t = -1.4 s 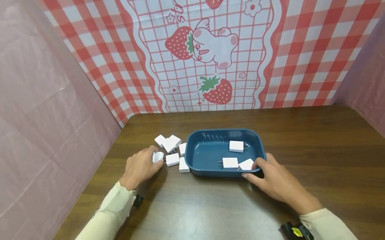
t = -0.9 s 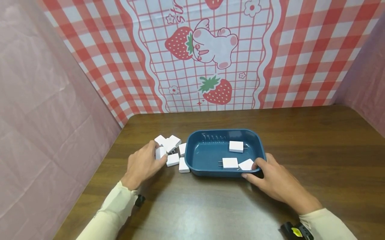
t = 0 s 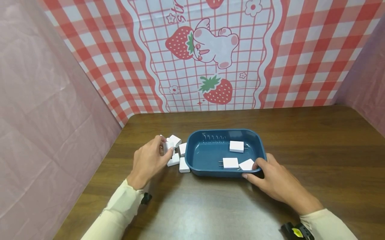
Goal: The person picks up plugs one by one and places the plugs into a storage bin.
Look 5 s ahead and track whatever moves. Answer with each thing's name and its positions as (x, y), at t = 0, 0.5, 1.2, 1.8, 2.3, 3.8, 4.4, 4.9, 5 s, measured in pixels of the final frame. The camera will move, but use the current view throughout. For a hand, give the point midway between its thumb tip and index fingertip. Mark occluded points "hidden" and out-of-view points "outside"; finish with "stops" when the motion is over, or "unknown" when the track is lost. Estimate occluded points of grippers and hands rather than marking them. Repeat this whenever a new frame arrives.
white charger plug: (168, 147) (175, 145) (189, 147) (201, 149) (211, 150) (213, 159) stops
left hand: (173, 146) (179, 144) (192, 144) (204, 146) (216, 147) (188, 148) (169, 152) stops

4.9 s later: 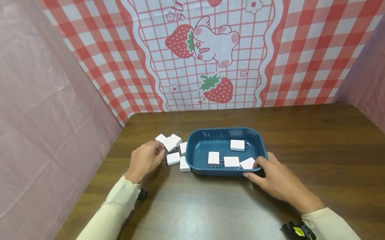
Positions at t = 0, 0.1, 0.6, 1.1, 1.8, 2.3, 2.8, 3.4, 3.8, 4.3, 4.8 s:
white charger plug: (170, 143) (170, 143) (170, 143) (170, 143) (169, 144) (163, 143) (163, 144) (165, 144) (169, 143) (175, 142) (180, 142)
left hand: (167, 150) (168, 149) (173, 144) (175, 143) (176, 144) (171, 143) (170, 143) (172, 143) (175, 142) (180, 143) (185, 141)

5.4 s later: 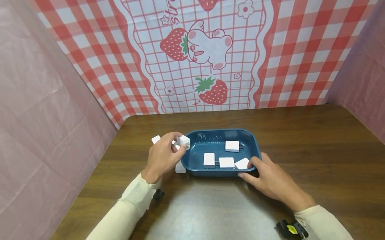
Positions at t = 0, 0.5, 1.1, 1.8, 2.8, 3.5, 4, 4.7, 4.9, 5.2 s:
white charger plug: (184, 141) (190, 141) (203, 135) (214, 128) (210, 147) stops
left hand: (188, 141) (194, 140) (207, 134) (218, 126) (222, 133) (201, 133) (183, 137) (162, 141) stops

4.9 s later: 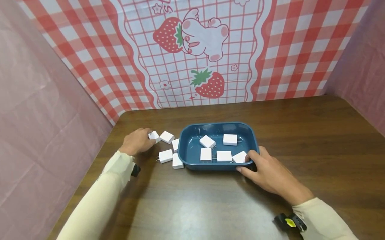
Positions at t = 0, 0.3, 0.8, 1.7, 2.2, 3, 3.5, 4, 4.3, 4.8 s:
white charger plug: (155, 137) (155, 136) (153, 139) (154, 139) (151, 134) (153, 132) (157, 129) (163, 129) (170, 129) (179, 131)
left hand: (157, 136) (159, 137) (157, 141) (156, 140) (155, 134) (157, 132) (162, 129) (167, 129) (173, 129) (182, 131)

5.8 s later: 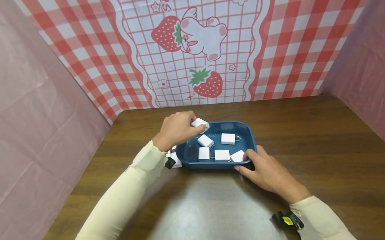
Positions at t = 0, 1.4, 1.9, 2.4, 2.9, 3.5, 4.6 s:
white charger plug: (200, 124) (215, 140) stops
white charger plug: hidden hidden hidden (167, 136) (167, 137) (165, 138) (159, 140)
left hand: (204, 126) (203, 122) (178, 128) (169, 133) (171, 135) (171, 137) (165, 140)

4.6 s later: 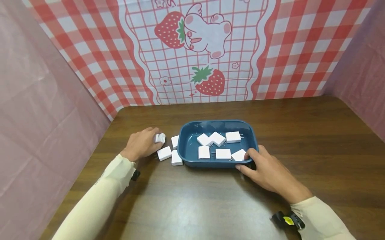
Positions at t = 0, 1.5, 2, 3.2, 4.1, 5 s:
white charger plug: (160, 138) (169, 133) (171, 131) (196, 127) (207, 121) (229, 142)
left hand: (166, 138) (174, 133) (177, 132) (202, 129) (213, 122) (231, 130)

